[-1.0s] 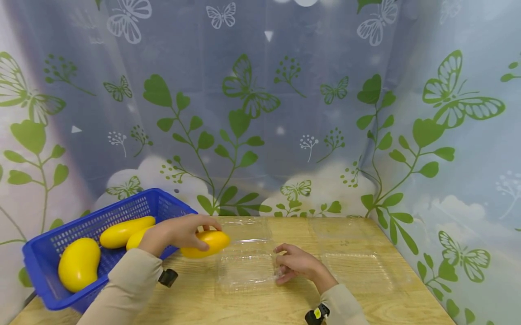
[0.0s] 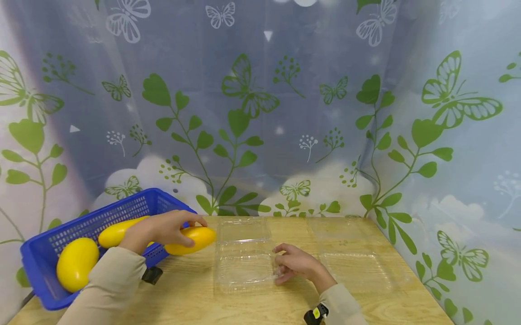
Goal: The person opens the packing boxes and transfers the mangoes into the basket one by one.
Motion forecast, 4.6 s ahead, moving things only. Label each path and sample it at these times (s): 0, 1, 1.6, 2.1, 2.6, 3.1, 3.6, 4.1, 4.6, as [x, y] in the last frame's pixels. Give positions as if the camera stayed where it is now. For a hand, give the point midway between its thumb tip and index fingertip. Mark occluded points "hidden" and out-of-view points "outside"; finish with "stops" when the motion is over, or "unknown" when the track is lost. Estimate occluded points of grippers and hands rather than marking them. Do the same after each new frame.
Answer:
yellow mango: [190, 241] [177, 238] [167, 236] [162, 236] [156, 237] [147, 238] [140, 238] [132, 240] [124, 240]
left hand: [205, 233] [192, 230] [185, 228] [179, 227] [173, 228] [165, 229] [159, 229] [151, 230] [144, 230]

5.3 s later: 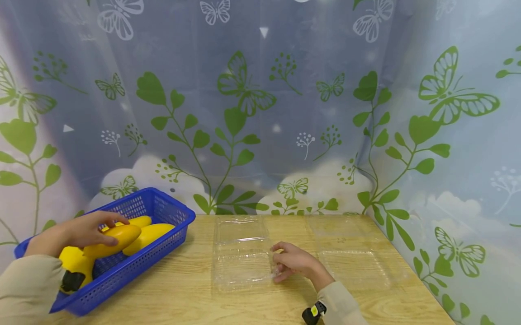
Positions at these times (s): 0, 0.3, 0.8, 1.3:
yellow mango: [112, 241] [109, 241] [105, 244] [101, 250]

